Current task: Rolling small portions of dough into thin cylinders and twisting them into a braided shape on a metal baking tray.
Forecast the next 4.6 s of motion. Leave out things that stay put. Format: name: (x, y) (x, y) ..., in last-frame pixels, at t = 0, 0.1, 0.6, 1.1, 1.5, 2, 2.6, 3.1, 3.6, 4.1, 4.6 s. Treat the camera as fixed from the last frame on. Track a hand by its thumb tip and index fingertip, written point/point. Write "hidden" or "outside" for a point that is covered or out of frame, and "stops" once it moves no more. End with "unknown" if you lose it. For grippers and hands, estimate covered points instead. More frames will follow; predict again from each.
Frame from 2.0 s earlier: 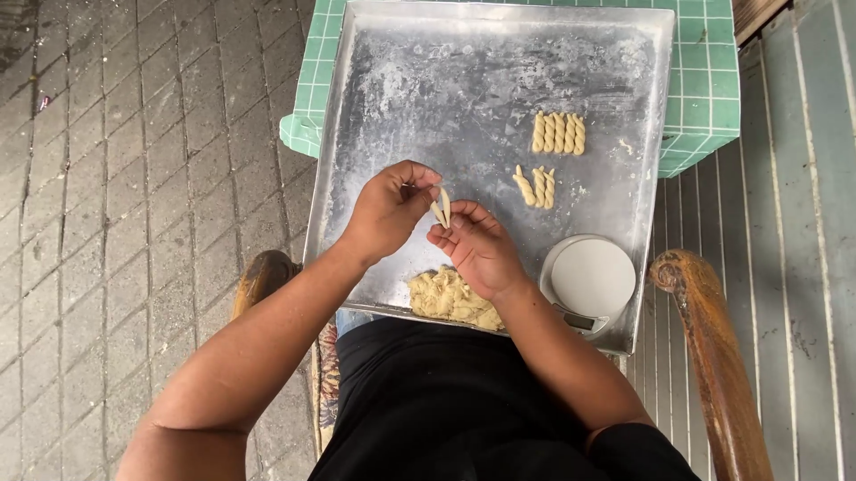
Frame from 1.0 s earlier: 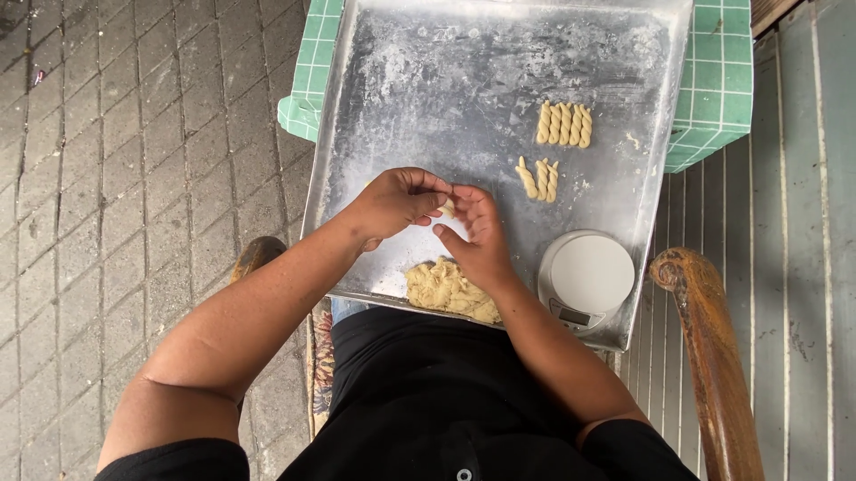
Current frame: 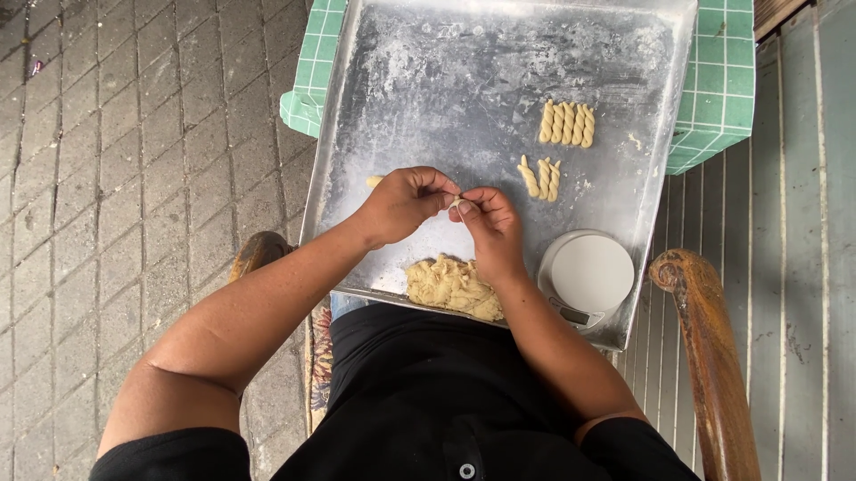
left hand: (453, 199)/(459, 192) (452, 197)/(460, 191) (452, 194)/(451, 187) (454, 190)/(449, 186) (451, 199)/(453, 188) (452, 213)/(454, 198) (454, 201)/(457, 194) (453, 210)/(461, 198) (451, 206)/(461, 188) (458, 198)/(457, 186) (470, 204)/(469, 187)
right hand: (462, 205)/(468, 198) (462, 205)/(467, 197) (474, 202)/(472, 192) (453, 207)/(459, 193) (469, 204)/(472, 197) (472, 203)/(483, 188) (467, 207)/(476, 194) (467, 207)/(479, 188) stops

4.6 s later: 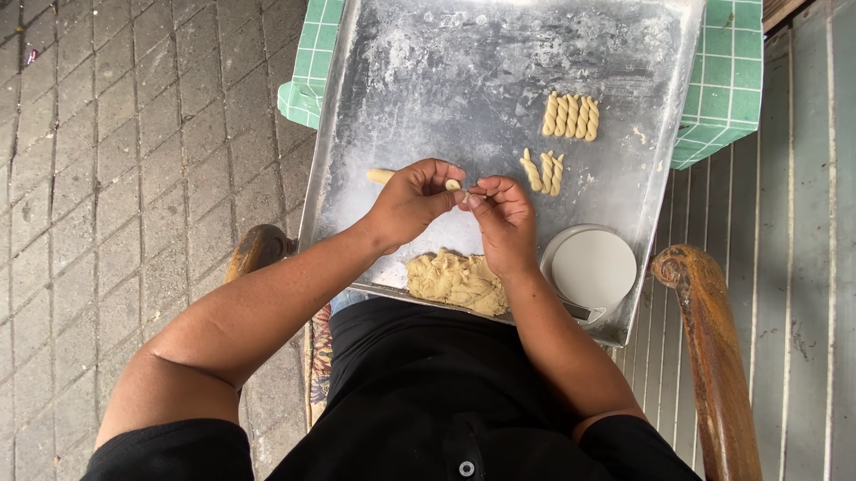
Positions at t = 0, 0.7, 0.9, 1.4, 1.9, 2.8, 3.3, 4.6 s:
thin dough strand twist: (457, 188) (462, 194) (465, 192) (466, 194) (463, 197) (463, 197) (479, 189) (575, 168)
left hand: (472, 198)/(470, 181) (470, 199)/(467, 183) (453, 188)/(454, 178) (463, 198)/(460, 184) (455, 202)/(462, 187) (457, 203)/(466, 182) (478, 200)/(479, 179) (565, 228)/(572, 190)
right hand: (472, 199)/(484, 184) (479, 194)/(487, 180) (487, 194)/(489, 178) (467, 201)/(471, 186) (476, 201)/(489, 187) (477, 199)/(490, 181) (494, 182)/(507, 163) (578, 166)/(580, 140)

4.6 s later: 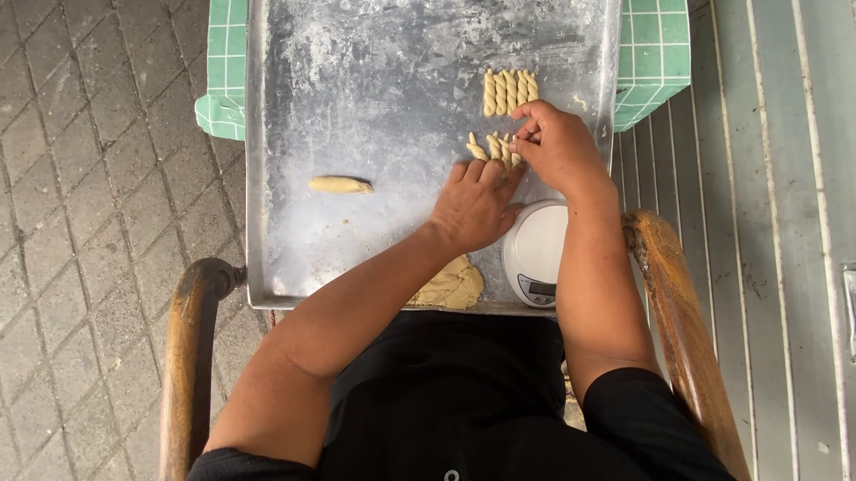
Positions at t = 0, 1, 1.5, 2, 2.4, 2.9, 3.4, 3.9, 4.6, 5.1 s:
thin dough strand twist: (515, 151) (516, 151) (526, 152) (535, 153) stops
small flattened dough piece: hidden hidden hidden hidden hidden hidden (369, 182) (385, 181) (448, 220) (436, 224)
left hand: (516, 211)/(517, 173) (516, 204)/(521, 174) (383, 183)/(385, 186) (349, 195)/(345, 173) (348, 195)/(345, 179) (351, 187)/(351, 179) (360, 193)/(360, 160) (385, 197)/(382, 173) (446, 228)/(451, 216) (431, 211)/(434, 211)
right hand: (519, 148)/(516, 120) (520, 136)/(522, 113) (484, 136)/(480, 128) (365, 190)/(364, 185) (355, 193)/(356, 183) (360, 182)/(363, 181) (369, 184)/(375, 171) (390, 194)/(394, 167) (447, 227)/(456, 211) (432, 231)/(441, 216)

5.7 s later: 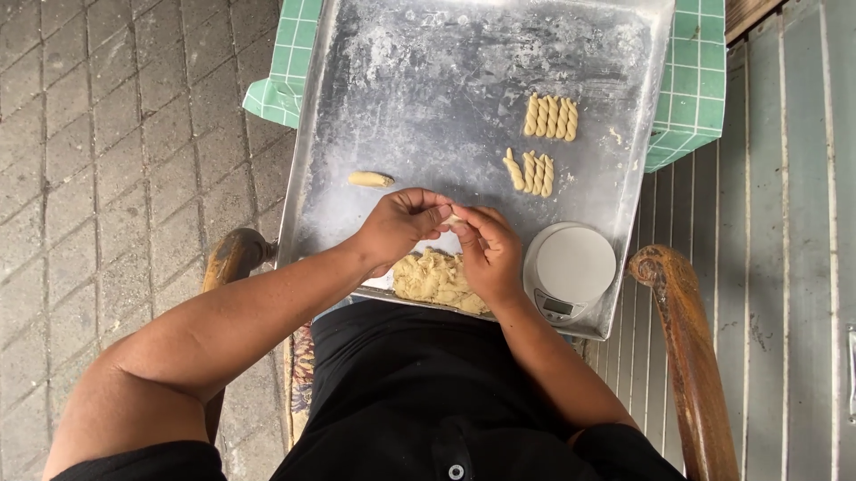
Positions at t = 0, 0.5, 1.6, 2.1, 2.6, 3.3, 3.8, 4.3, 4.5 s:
small flattened dough piece: (453, 218) (452, 223) (453, 223) (460, 226) (472, 208) (457, 225) (458, 221) (452, 220) (449, 217)
left hand: (453, 208)/(453, 206) (453, 220)/(453, 217) (447, 222)/(449, 217) (446, 226)/(451, 215) (441, 291)/(447, 277) (451, 235)/(454, 219) (447, 220)/(456, 212) (449, 220)/(450, 210) (446, 213)/(445, 207)
right hand: (457, 221)/(456, 210) (455, 227)/(462, 216) (454, 226)/(459, 217) (453, 228)/(467, 216) (483, 211)/(480, 195) (461, 230)/(472, 215) (465, 223)/(467, 212) (463, 221)/(462, 212) (456, 229)/(464, 214)

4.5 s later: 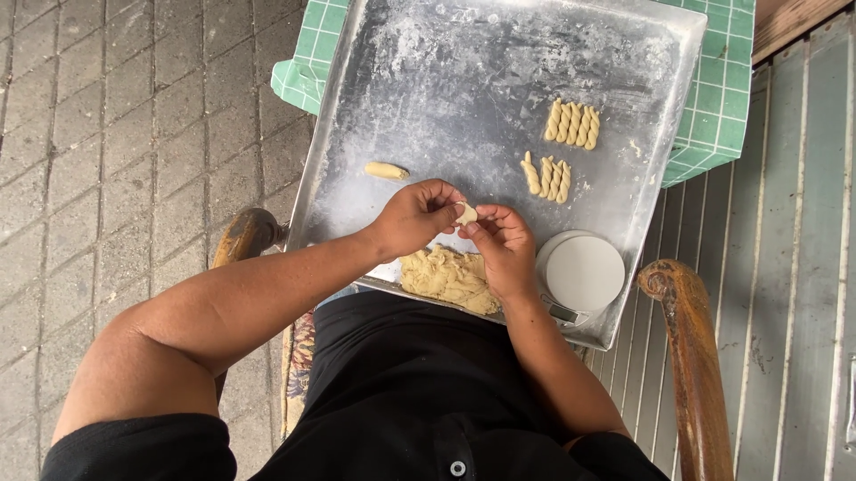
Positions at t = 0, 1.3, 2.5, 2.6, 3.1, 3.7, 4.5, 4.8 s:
small flattened dough piece: (465, 214) (464, 213) (469, 220) (469, 220) (457, 195) (467, 215) stops
left hand: (463, 209)/(463, 203) (461, 217)/(464, 198) (469, 218)/(470, 213) (470, 211)/(469, 208) (448, 197)/(453, 189) (463, 219)/(469, 209) (462, 220)/(464, 214) (469, 223)/(466, 213)
right hand: (471, 227)/(480, 212) (480, 220)/(480, 211) (474, 220)/(477, 214) (486, 214)/(478, 207) (470, 219)/(472, 211) stops

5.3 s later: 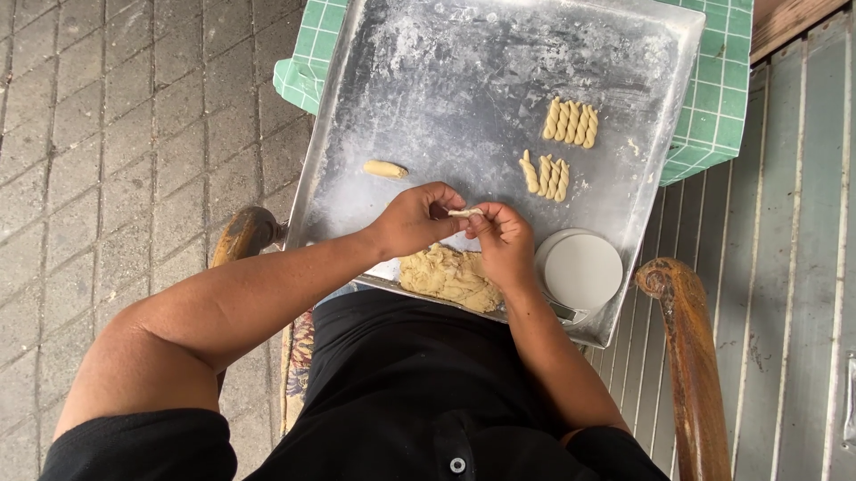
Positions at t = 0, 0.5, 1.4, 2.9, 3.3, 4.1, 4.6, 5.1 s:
right hand: (475, 214)/(474, 211) (471, 215)/(471, 215) (470, 220)/(471, 214) (474, 217)/(474, 204) (465, 219)/(470, 203) (476, 215)/(487, 190) (478, 216)/(478, 201) (478, 216)/(480, 206)

